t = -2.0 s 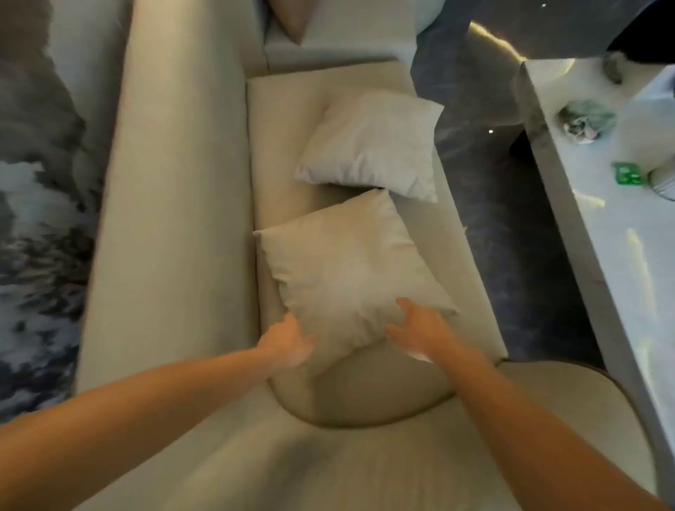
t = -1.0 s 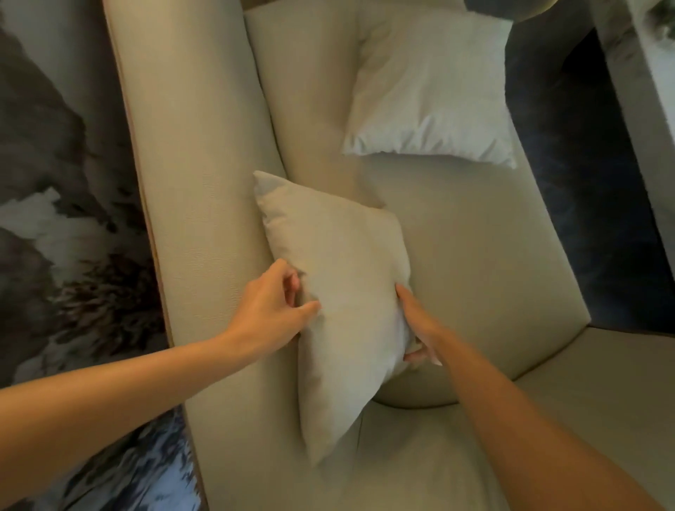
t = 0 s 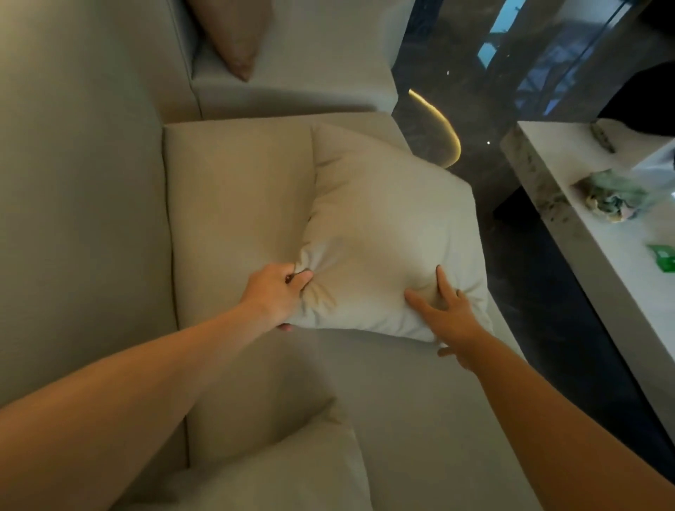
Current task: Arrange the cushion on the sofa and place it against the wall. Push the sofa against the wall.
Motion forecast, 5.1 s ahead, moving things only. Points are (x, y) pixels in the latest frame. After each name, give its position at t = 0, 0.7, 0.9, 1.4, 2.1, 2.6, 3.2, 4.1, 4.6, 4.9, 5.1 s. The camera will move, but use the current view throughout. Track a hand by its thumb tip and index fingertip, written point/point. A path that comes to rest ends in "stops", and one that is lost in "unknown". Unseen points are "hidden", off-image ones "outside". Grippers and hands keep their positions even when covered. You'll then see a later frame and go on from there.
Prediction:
light beige square cushion: (280, 474) (280, 474) (280, 474) outside outside stops
light beige square cushion: (390, 237) (87, 159) (32, 163) (64, 257) stops
curved cream and tan sofa: (274, 369) (274, 369) (274, 369) (274, 369) outside outside outside outside outside outside hidden
left hand: (309, 269)/(306, 290) outside outside unknown
right hand: (406, 289)/(440, 263) (209, 229)/(221, 260) (141, 294)/(178, 285) unknown

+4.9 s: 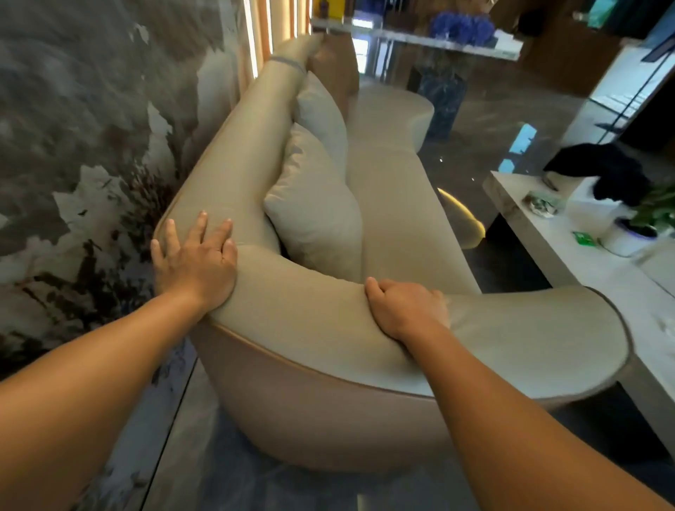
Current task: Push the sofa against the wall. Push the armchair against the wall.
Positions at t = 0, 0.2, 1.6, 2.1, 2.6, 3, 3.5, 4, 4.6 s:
curved cream and tan sofa: (364, 272) (369, 259) outside stops
left hand: (230, 240)/(226, 221) (235, 256)/(234, 241) unknown
right hand: (372, 277)/(375, 292) (375, 306)/(385, 290) unknown

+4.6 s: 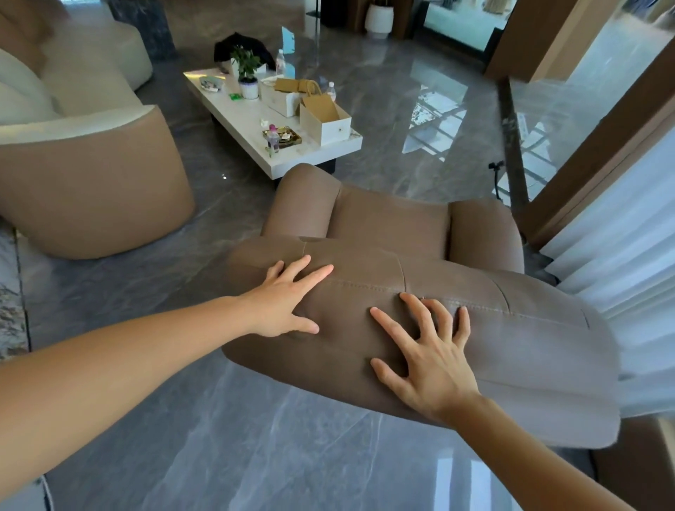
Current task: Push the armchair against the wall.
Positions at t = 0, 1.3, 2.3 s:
brown leather armchair: (406, 290) (537, 299) (616, 292)
left hand: (317, 329)/(330, 264) (451, 372)/(441, 303) (573, 380)/(545, 316)
right hand: (373, 355)/(376, 309) (535, 385)/(511, 334) (652, 372)/(618, 331)

